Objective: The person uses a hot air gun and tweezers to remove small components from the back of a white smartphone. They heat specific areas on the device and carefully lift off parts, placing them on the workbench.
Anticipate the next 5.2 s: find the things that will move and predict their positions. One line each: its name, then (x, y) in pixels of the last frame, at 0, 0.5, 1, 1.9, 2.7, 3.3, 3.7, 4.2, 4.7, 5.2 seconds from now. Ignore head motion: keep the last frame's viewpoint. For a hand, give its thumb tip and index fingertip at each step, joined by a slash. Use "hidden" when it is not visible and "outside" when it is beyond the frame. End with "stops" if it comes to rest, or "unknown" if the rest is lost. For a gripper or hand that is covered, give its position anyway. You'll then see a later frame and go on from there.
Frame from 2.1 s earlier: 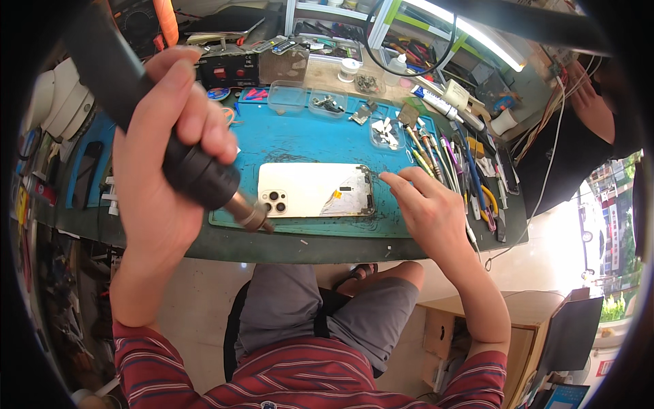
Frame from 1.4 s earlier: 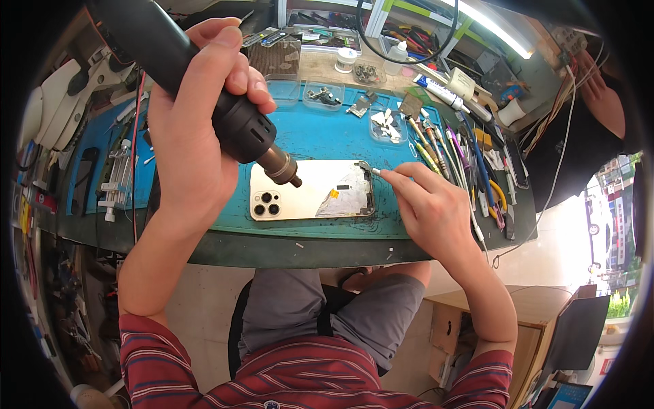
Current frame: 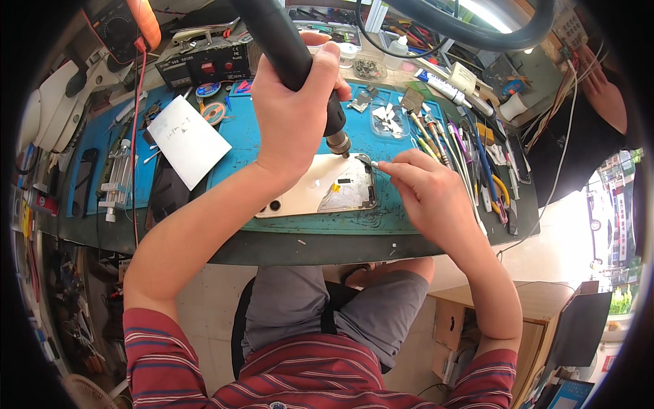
black hot air gun: (298, 70) (301, 70) (299, 72) (208, 107) (114, 192) (111, 199) (105, 202) (102, 203) (102, 204) (104, 186)
craft knife with orange handle: (399, 173) (398, 171) (397, 169) (401, 148) (420, 120) (426, 124) (426, 121) (430, 119) (433, 147) (434, 182)
left hand: (334, 51)/(324, 41) (337, 55)/(323, 44) (335, 56)/(323, 44) (246, 56)/(257, 49) (116, 133)/(146, 106) (117, 144)/(144, 113) (98, 148)/(133, 121) (98, 150)/(131, 122) (98, 152)/(130, 122) (93, 110)/(137, 71)
right hand: (399, 178)/(387, 169) (398, 176)/(385, 168) (394, 173)/(385, 166) (397, 148)/(393, 137) (405, 119)/(408, 114) (413, 119)/(413, 115) (403, 115)/(411, 116) (407, 112)/(411, 111) (354, 214)/(360, 135) (411, 182)/(400, 166)

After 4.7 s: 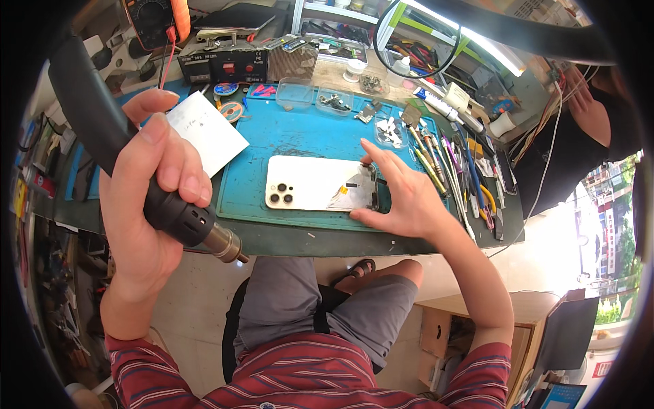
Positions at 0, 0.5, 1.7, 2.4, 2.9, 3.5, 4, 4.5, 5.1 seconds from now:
black hot air gun: (137, 172) (152, 151) (310, 86) (315, 91) (316, 92) (315, 90) (312, 93) (292, 95) (170, 147)
craft knife with orange handle: (428, 157) (429, 187) (403, 189) (399, 184) (395, 188) (393, 187) (394, 181) (397, 173) (379, 163)
left hand: (147, 117)/(176, 100) (161, 73)/(200, 53) (344, 68)/(339, 56) (349, 76)/(341, 63) (349, 77)/(343, 65) (348, 77)/(342, 65) (345, 78)/(338, 64) (331, 70)/(323, 59) (195, 96)/(209, 75)
right hand: (357, 213)/(366, 143) (409, 186)/(400, 173) (406, 192)/(397, 183) (405, 188)/(394, 182) (400, 195)/(389, 185) (400, 197)/(386, 184) (398, 186)/(390, 179) (399, 179)/(392, 164) (361, 170)/(367, 167)

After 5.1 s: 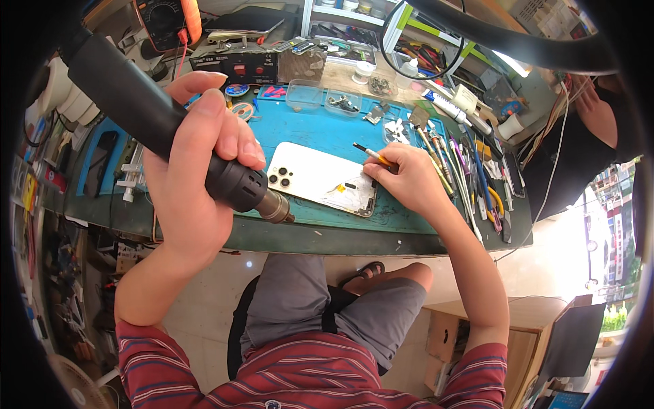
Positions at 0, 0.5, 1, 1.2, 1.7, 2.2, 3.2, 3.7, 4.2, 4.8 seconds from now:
black hot air gun: (182, 143) (173, 143) (168, 142) (168, 144) (160, 150) (146, 157) (151, 147) (184, 117) (284, 93) (229, 217)
craft knife with orange handle: (386, 164) (382, 161) (421, 124) (420, 129) (427, 132) (428, 143) (430, 169) (409, 185) (413, 185) (354, 256)
left hand: (206, 96)/(219, 76) (195, 103)/(209, 79) (188, 103)/(206, 77) (187, 102)/(204, 80) (180, 107)/(196, 84) (164, 114)/(182, 89) (169, 98)/(193, 75) (205, 73)/(229, 54) (323, 60)/(320, 48) (279, 251)/(253, 238)
right hand: (369, 170)/(375, 168) (370, 164)/(379, 163) (409, 122)/(412, 122) (410, 126)/(410, 124) (421, 126)/(421, 125) (415, 130)/(418, 131) (446, 117)/(422, 115) (420, 195)/(407, 174) (421, 195)/(410, 178) (370, 271)/(341, 251)

